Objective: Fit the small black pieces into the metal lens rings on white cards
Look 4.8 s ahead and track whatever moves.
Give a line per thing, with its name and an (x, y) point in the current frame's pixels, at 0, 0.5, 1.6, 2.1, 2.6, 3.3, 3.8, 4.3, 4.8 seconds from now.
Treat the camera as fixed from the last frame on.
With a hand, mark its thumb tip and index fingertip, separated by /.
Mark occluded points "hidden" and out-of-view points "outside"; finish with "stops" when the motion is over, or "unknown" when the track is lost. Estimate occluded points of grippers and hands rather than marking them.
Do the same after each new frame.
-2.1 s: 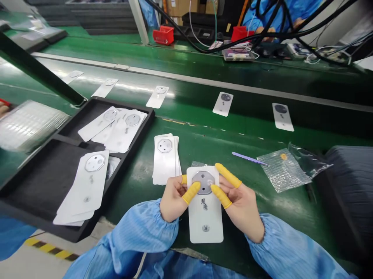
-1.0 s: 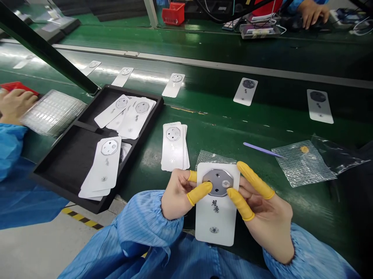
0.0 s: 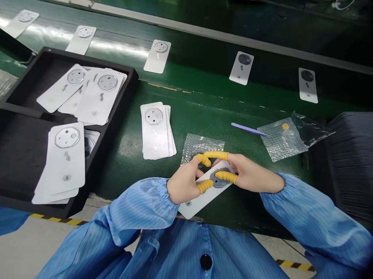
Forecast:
white card with metal lens ring: (205, 191) (205, 193) (156, 146) (156, 137) stops
white card with metal lens ring: (308, 85) (308, 85) hidden hidden (209, 147) (218, 183) (220, 176) (205, 177) (225, 192)
bubble wrap sheet with small black pieces: (202, 153) (202, 153) (202, 153) (202, 153) (208, 157) (218, 165) (219, 164) (216, 171) (234, 177)
left hand: (214, 183)/(208, 168) (216, 186)/(208, 172) (154, 131)/(148, 131) (147, 122)/(131, 112) (208, 151)/(177, 119) (220, 172)/(220, 171) (216, 178)/(222, 170) (204, 179)/(205, 171) (217, 186)/(192, 146)
right hand: (216, 175)/(203, 156) (221, 179)/(213, 177) unknown

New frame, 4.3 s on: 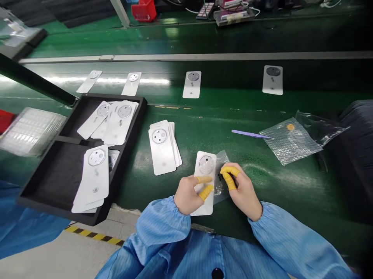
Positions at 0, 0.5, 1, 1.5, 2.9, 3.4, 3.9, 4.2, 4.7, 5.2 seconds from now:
white card with metal lens ring: (204, 183) (204, 189) (233, 195) (227, 189) (217, 185) (205, 182) (199, 194) outside (121, 245) (185, 193)
white card with metal lens ring: (273, 80) (273, 80) (273, 80) (273, 80) (273, 80) (249, 74) (231, 69) (126, 116) (121, 122) (121, 122)
bubble wrap sheet with small black pieces: (219, 178) (235, 183) (235, 183) (235, 183) (235, 183) (235, 183) (235, 183) (235, 183) (235, 183) (228, 184)
left hand: (209, 187)/(209, 179) (213, 190)/(191, 156) (238, 208)/(223, 174) (233, 205)/(224, 176) (214, 170)/(209, 167) (212, 168)/(210, 164) (205, 174)/(204, 162) (177, 222)/(178, 199) (149, 200)/(141, 195) (190, 176)/(188, 166)
right hand: (225, 175)/(220, 173) (246, 166)/(240, 164) (241, 192)/(239, 187) (236, 207)/(231, 182) (251, 134)/(252, 121) unknown

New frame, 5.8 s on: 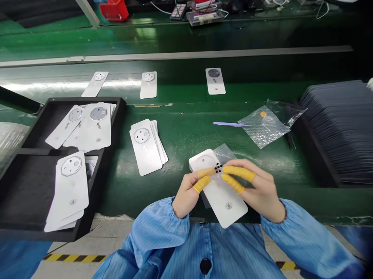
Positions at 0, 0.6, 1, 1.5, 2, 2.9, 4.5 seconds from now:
white card with metal lens ring: (218, 188) (214, 185) (180, 174) (215, 187) (211, 190) (207, 193) (143, 147)
left hand: (213, 176)/(218, 170) (213, 171)/(219, 171) (176, 176)/(152, 151) (212, 199)/(211, 185) (211, 198)/(210, 187) (198, 176)/(202, 181) (151, 146)/(133, 129)
right hand: (228, 177)/(223, 168) (218, 171)/(212, 166) (226, 165)/(223, 162) (222, 193)/(208, 182) (213, 193)/(200, 173) (211, 185)/(219, 160) unknown

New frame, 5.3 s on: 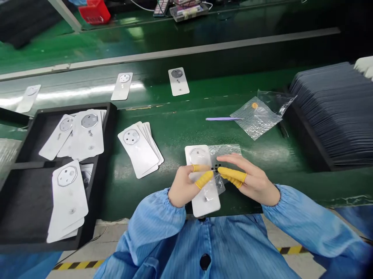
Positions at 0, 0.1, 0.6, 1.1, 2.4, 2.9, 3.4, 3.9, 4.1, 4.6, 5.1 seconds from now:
white card with metal lens ring: (202, 181) (205, 184) (200, 178) (153, 169) (170, 171) (168, 176) (175, 170) (172, 170) (177, 167) (180, 169) (179, 171)
bubble wrap sheet with small black pieces: (219, 164) (217, 163) (212, 159) (210, 150) (210, 150) (210, 150) (210, 150) (210, 150) (210, 150) hidden hidden
left hand: (213, 172)/(211, 171) (216, 170)/(216, 172) (208, 175)/(212, 169) (191, 181)/(171, 155) (201, 183)/(194, 164) (198, 178)/(199, 176) (200, 173)/(202, 172) (201, 174)/(204, 174) (200, 166)/(200, 168) (205, 178)/(201, 164) (201, 172)/(198, 159)
right hand: (228, 175)/(218, 169) (227, 176)/(219, 168) (213, 170)/(207, 165) (211, 172)/(205, 164) (210, 188)/(200, 166) (211, 186)/(212, 165) (212, 181)/(214, 161) (210, 182)/(209, 165) (208, 174)/(206, 161) (199, 169)/(200, 154) (198, 168)/(197, 155)

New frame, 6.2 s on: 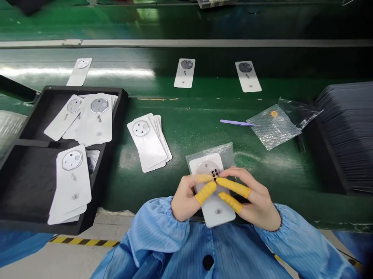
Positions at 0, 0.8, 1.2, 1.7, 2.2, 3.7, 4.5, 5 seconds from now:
white card with metal lens ring: (212, 190) (211, 191) (205, 193) (204, 197) (219, 197) (218, 200) (221, 218) (180, 176)
bubble wrap sheet with small black pieces: (212, 165) (210, 164) (209, 167) (216, 179) stops
left hand: (217, 187)/(223, 184) (214, 184)/(218, 185) (211, 185)/(215, 184) (196, 178)/(192, 161) (219, 198)/(222, 183) (212, 180)/(211, 191) (208, 186)/(214, 201) (183, 157)/(178, 156)
right hand: (225, 193)/(220, 182) (224, 182)/(216, 171) (219, 171)/(216, 170) (239, 169)/(241, 166) (226, 196)/(216, 183) (226, 181)/(235, 154) (240, 196)/(246, 147) (233, 120)/(239, 97)

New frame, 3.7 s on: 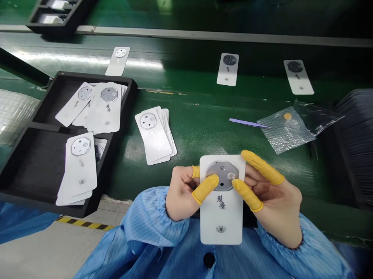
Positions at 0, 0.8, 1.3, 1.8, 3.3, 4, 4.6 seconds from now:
white card with metal lens ring: (221, 200) (226, 218) (185, 172) (160, 140) stops
white card with metal lens ring: (298, 77) (298, 77) (298, 77) (335, 64) (229, 191) (190, 176) (207, 181)
bubble wrap sheet with small black pieces: (221, 179) (221, 179) (221, 179) (221, 179) (227, 162) (222, 164) (223, 157)
left hand: (220, 179)/(218, 190) (221, 185)/(223, 201) (191, 153)/(186, 151) (149, 125)/(123, 112) (226, 173)/(226, 171) (197, 173)/(182, 149) (216, 196)/(209, 163)
right hand: (235, 182)/(247, 155) (252, 199)/(264, 148) (244, 120)/(254, 96) (322, 55)/(327, 50) (232, 177)/(226, 169) (228, 171)/(224, 167) (228, 196)/(219, 178)

